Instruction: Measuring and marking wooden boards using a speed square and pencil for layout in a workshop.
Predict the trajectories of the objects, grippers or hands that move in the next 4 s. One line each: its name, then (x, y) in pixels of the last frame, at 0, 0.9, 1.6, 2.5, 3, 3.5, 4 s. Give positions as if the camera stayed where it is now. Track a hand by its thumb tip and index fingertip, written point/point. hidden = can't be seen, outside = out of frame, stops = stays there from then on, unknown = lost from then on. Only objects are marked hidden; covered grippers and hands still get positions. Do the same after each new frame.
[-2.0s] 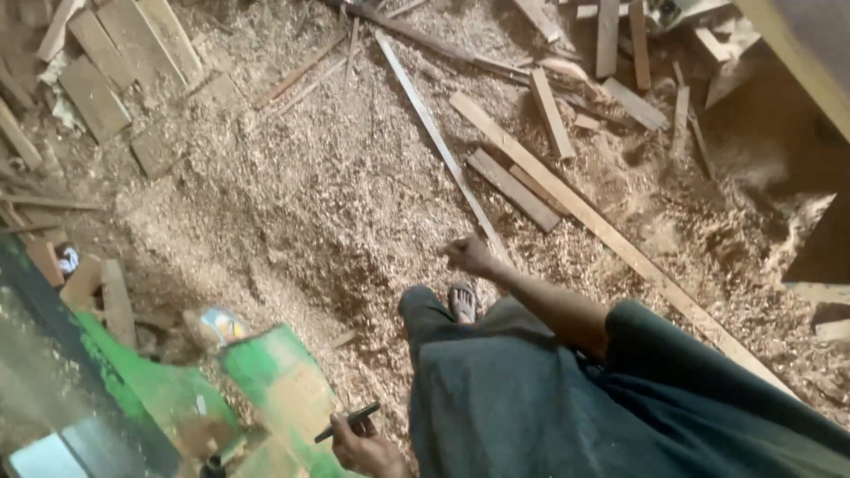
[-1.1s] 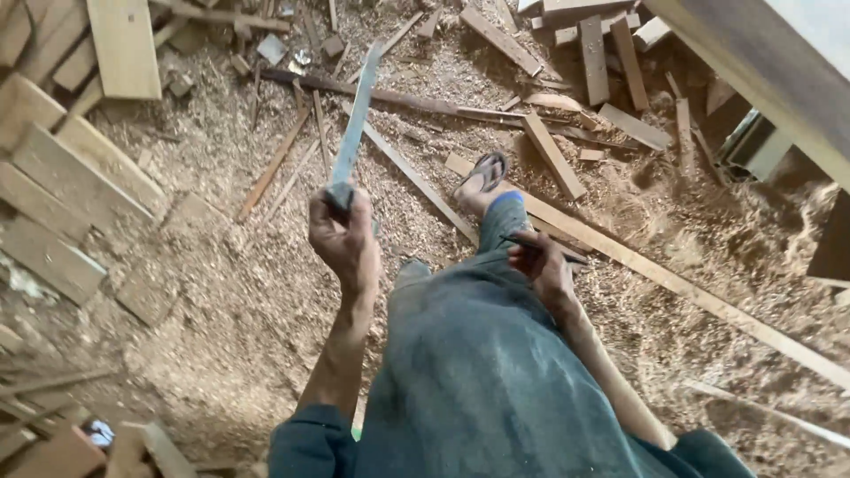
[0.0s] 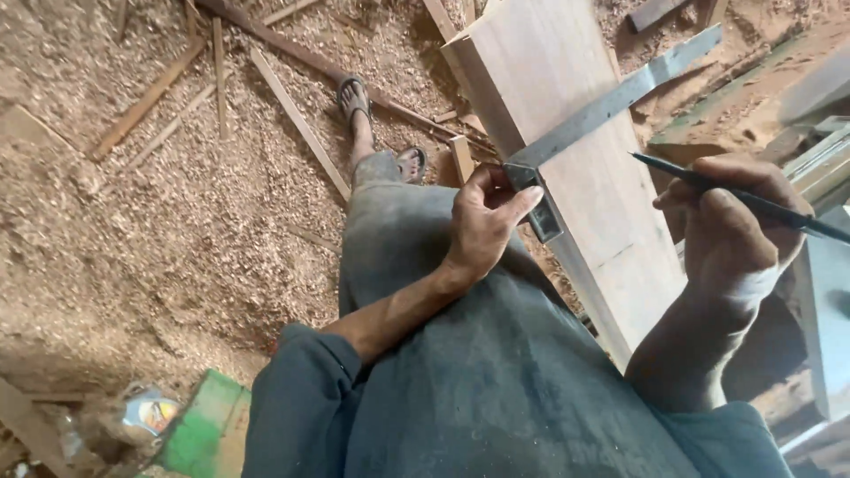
metal try square with black handle: (578, 133) (578, 125) (578, 125) (580, 94) (539, 52) (534, 45) (522, 56)
black pen: (741, 198) (726, 51) (738, 26) (806, 36) (749, 32) outside outside
left hand: (537, 190)/(527, 183) (547, 183)/(531, 173) (550, 181)/(531, 169) (538, 161)/(522, 150) (509, 112)/(496, 97) stops
right hand: (709, 193)/(704, 163) (662, 64)/(658, 61) (678, 38)/(675, 41) (790, 26)/(777, 31) (726, 24)/(719, 26) outside outside

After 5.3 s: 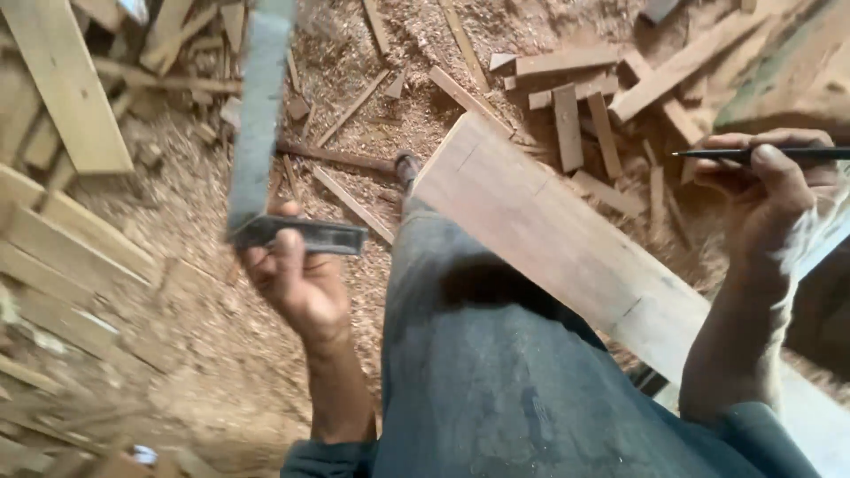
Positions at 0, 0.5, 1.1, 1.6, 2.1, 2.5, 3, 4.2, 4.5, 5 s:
metal try square with black handle: (256, 166) outside (546, 114) (553, 117) (552, 124) (559, 119) stops
black pen: (764, 154) (720, 158) (642, 146) (617, 148) (603, 151) (603, 150) (603, 153) (609, 146) stops
left hand: (293, 233)/(252, 207) (462, 46)/outside (537, 132)/(545, 136) (542, 138)/(551, 134) (518, 125)/(544, 130) (530, 126)/(564, 129) (540, 127)/(560, 132) stops
right hand: (755, 149)/(753, 141) (687, 141)/(694, 144) (593, 137)/(583, 146) (582, 136)/(571, 144) (575, 138)/(565, 151) (575, 137)/(566, 147) (573, 140)/(565, 148) (576, 135)/(571, 141) stops

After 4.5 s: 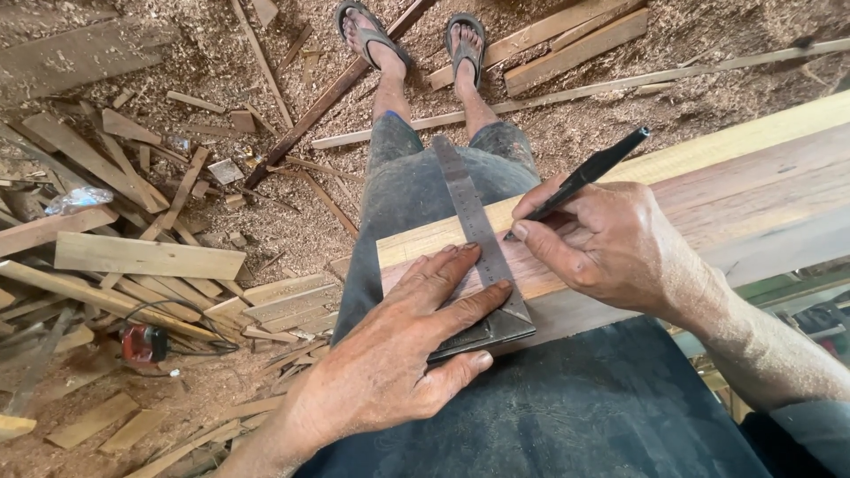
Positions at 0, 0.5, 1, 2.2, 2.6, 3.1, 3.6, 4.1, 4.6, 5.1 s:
metal try square with black handle: (483, 248) (484, 247) (483, 248) (481, 245) (483, 258) (389, 298) (474, 273) (464, 268) (457, 266) (456, 266)
black pen: (578, 182) (578, 181) (549, 193) (558, 199) (715, 117) (485, 30) (430, 177) (407, 185) (397, 180) (386, 106)
left hand: (488, 356)/(504, 287) (486, 356)/(505, 286) (484, 354)/(503, 287) (481, 356)/(502, 285) (466, 352)/(490, 289) (411, 382)/(400, 394) (546, 311)/(540, 326) (536, 300)/(535, 310) stops
right hand: (524, 225)/(523, 218) (523, 227)/(521, 215) (509, 233)/(513, 202) (522, 252)/(513, 242) (646, 145)/(635, 140) (509, 8)/(463, 5) (454, 217)/(441, 228) (430, 214)/(421, 228) (418, 210)/(412, 222) (403, 130)/(396, 140)

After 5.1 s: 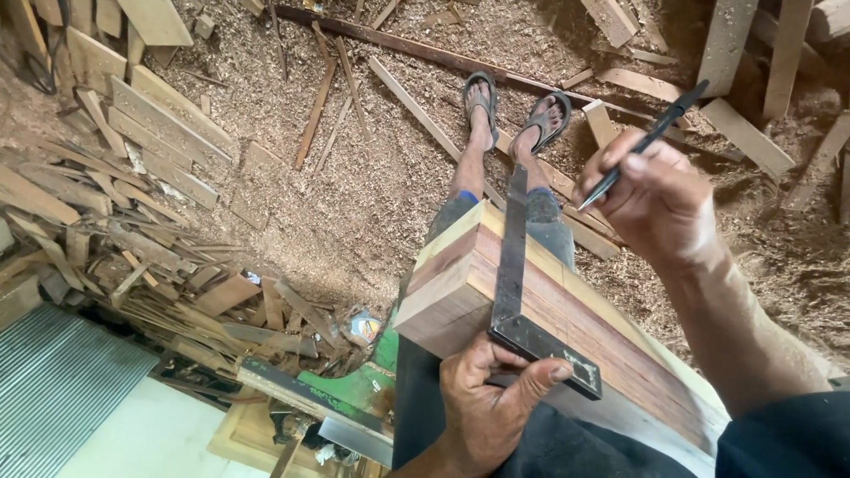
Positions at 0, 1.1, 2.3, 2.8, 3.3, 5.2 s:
metal try square with black handle: (510, 285) (504, 286) (544, 303) (349, 282) (497, 431) outside
black pen: (643, 146) (561, 171) (756, 133) outside outside outside
left hand: (562, 367)/(523, 374) (554, 363)/(519, 374) (554, 400)/(518, 375) (337, 384)/(317, 331) (433, 462)/(440, 435) outside
right hand: (623, 170)/(611, 170) (525, 225)/(515, 224) (699, 145)/(695, 145) outside outside outside

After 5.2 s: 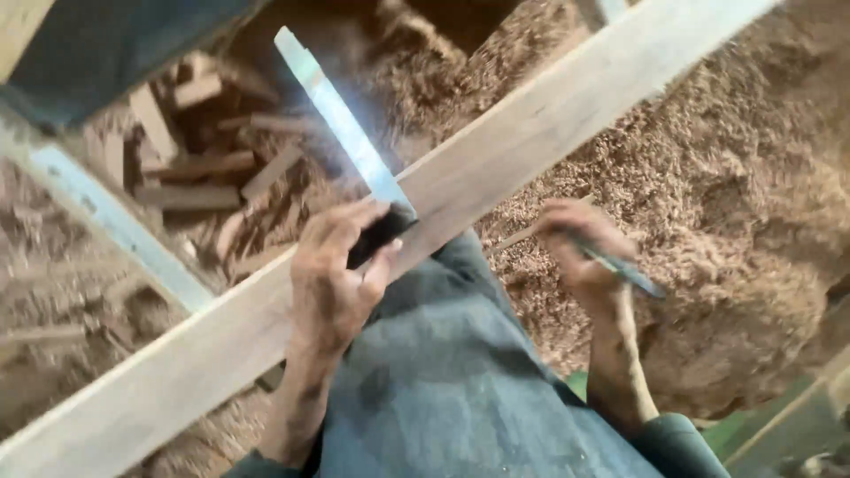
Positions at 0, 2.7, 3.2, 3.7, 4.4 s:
metal try square with black handle: (365, 159) (394, 152) (395, 151) (390, 146) (393, 130)
black pen: (611, 263) hidden hidden (550, 27) (434, 93)
left hand: (400, 246)/(386, 208) (409, 180)/(409, 158) (412, 182)/(410, 156) (392, 174)/(401, 154) (403, 154)/(401, 135)

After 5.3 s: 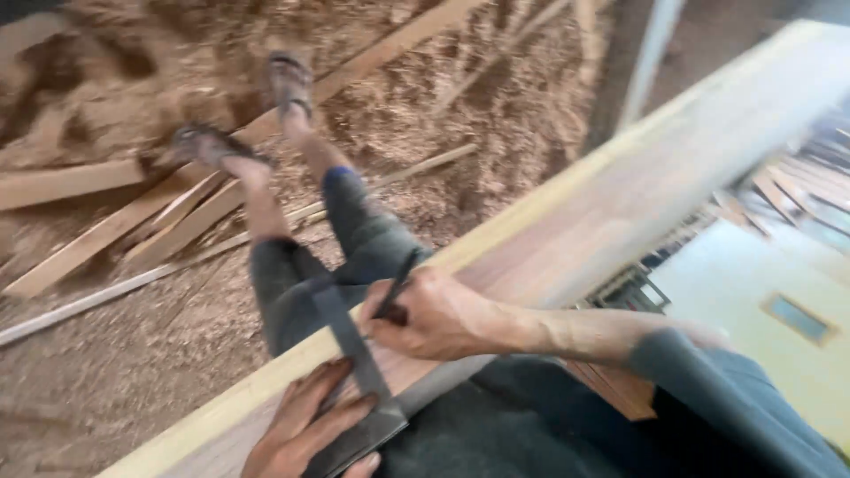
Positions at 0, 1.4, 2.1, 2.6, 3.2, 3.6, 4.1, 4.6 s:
metal try square with black handle: (361, 365) (334, 363) (332, 364) (334, 363) (254, 434) (212, 449) (204, 456) (201, 455)
black pen: (394, 289) (400, 280) (399, 280) (385, 309) (335, 248) (271, 323) (274, 315) (262, 326)
left hand: (373, 453)/(371, 402) (357, 461)/(357, 410) (356, 461)/(355, 412) (356, 458)/(356, 403) outside/(258, 473) outside outside outside
right hand: (371, 321)/(367, 322) (363, 318)/(359, 322) (365, 318)/(362, 322) (357, 348)/(395, 352) (315, 319)/(307, 319) (255, 386)/(256, 387) (257, 373)/(262, 376) (247, 387)/(253, 391)

